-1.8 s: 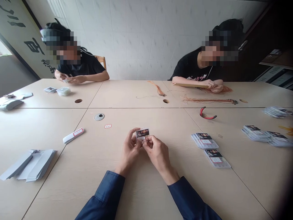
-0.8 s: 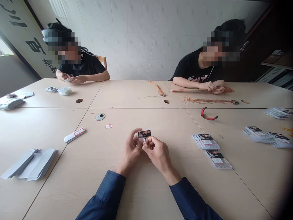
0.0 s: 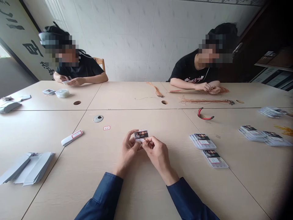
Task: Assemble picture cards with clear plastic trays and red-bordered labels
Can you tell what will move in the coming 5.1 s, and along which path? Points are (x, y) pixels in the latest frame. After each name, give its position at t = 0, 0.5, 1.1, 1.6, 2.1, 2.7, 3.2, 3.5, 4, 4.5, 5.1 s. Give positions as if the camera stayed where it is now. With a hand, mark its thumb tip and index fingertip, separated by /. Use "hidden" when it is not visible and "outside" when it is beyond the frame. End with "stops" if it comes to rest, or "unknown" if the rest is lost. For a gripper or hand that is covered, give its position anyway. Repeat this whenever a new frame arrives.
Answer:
left hand: (143, 139)/(139, 131) (143, 139)/(139, 132) (143, 139)/(139, 131) (143, 139)/(140, 132) (145, 138)/(140, 131) (143, 138)/(139, 131) (144, 139)/(140, 132) (142, 139)/(137, 130) (143, 138)/(137, 131) (145, 141)/(138, 131) (133, 134)/(138, 132)
right hand: (143, 141)/(145, 145) (143, 141)/(145, 145) (143, 141)/(146, 145) (143, 140)/(146, 145) (145, 140)/(146, 144) (147, 138)/(146, 141) (145, 140)/(146, 142) (143, 140)/(145, 142) (151, 137)/(148, 133) (150, 137)/(147, 131) (150, 138)/(146, 130)

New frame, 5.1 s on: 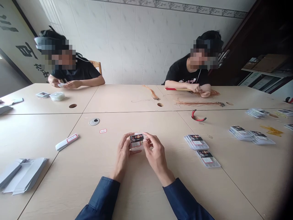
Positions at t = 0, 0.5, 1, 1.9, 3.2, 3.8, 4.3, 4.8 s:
left hand: (130, 137)/(135, 135) (131, 138)/(135, 135) (133, 139)/(137, 136) (140, 143)/(141, 139) (137, 141)/(135, 143) (135, 140)/(134, 134) (136, 140)/(136, 136) (138, 141)/(136, 136)
right hand: (146, 141)/(143, 133) (146, 140)/(142, 135) (144, 141)/(138, 136) (143, 143)/(141, 141) (147, 141)/(143, 138) (146, 142)/(142, 141) (147, 141)/(142, 140) (147, 139)/(145, 136)

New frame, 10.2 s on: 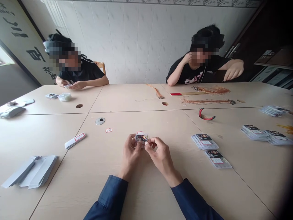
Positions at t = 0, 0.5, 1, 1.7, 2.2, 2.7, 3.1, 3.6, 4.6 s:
clear plastic tray with dark picture card: (141, 141) (140, 139) (140, 139) (141, 139) (141, 139) (145, 143) (147, 144) stops
left hand: (143, 139)/(141, 137) (142, 139)/(141, 137) (141, 139)/(139, 136) (139, 138)/(139, 135) (140, 138)/(140, 136) (144, 140)/(145, 136) (146, 142)/(148, 137) (147, 142)/(150, 138) (148, 143)/(151, 139)
right hand: (147, 143)/(148, 146) (145, 146)/(145, 148) (146, 145)/(144, 146) (145, 145)/(143, 146) (143, 147)/(139, 145) (152, 138)/(152, 134) (153, 139)/(152, 137) (152, 140)/(152, 138) (153, 140)/(153, 140)

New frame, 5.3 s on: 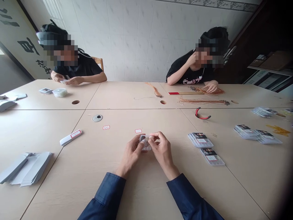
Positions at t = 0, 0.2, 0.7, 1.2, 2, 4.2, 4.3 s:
clear plastic tray with dark picture card: (145, 142) (145, 143) (145, 143) (144, 143) (144, 143) (140, 137) (139, 138)
left hand: (146, 140)/(148, 137) (145, 140)/(147, 136) (144, 141)/(146, 136) (144, 141)/(145, 134) (143, 140)/(144, 135) (138, 134)/(136, 128) (135, 133)/(137, 129)
right hand: (151, 138)/(150, 137) (150, 138)/(150, 137) (149, 139)/(149, 137) (149, 138)/(149, 136) (150, 138)/(148, 137) (167, 197)/(167, 200) (162, 179)/(162, 179)

